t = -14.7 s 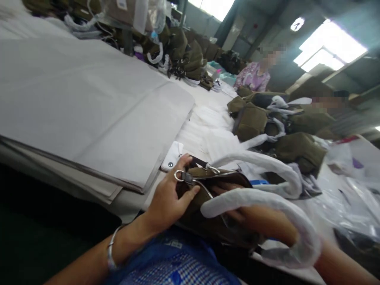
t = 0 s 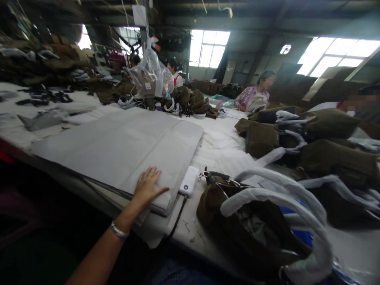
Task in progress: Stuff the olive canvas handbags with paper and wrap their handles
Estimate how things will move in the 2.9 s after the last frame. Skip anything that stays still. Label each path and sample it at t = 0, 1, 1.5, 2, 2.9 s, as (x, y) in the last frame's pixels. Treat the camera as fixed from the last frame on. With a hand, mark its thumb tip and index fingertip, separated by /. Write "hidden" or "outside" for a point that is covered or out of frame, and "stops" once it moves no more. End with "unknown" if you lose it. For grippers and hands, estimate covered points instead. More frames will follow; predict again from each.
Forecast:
large sheet of white stuffing paper: (128, 150) (142, 152) (157, 166) (157, 166) (147, 152)
left hand: (166, 186)/(162, 171) (164, 178)/(163, 174) unknown
right hand: (232, 246)/(228, 234) (187, 194)/(181, 190) stops

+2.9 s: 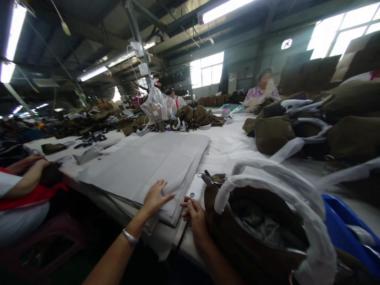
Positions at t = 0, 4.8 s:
olive canvas handbag with wrapped handles: (261, 235) (258, 281)
large sheet of white stuffing paper: (151, 165) (222, 198)
left hand: (172, 194)/(166, 183) (266, 284)/outside
right hand: (187, 199)/(185, 198) (263, 225)/(251, 211)

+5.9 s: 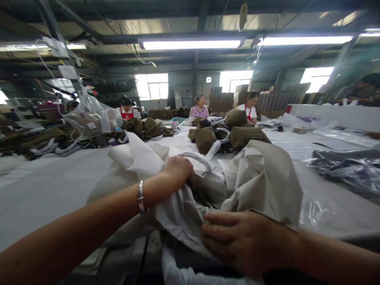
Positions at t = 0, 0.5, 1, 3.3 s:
olive canvas handbag with wrapped handles: (199, 257) (206, 251) (211, 251) (189, 211)
large sheet of white stuffing paper: (199, 194) (189, 201) (179, 215) (180, 219)
right hand: (214, 250)/(205, 242) (225, 230)/(192, 204) (222, 217)/(187, 194) (225, 218)/(190, 199)

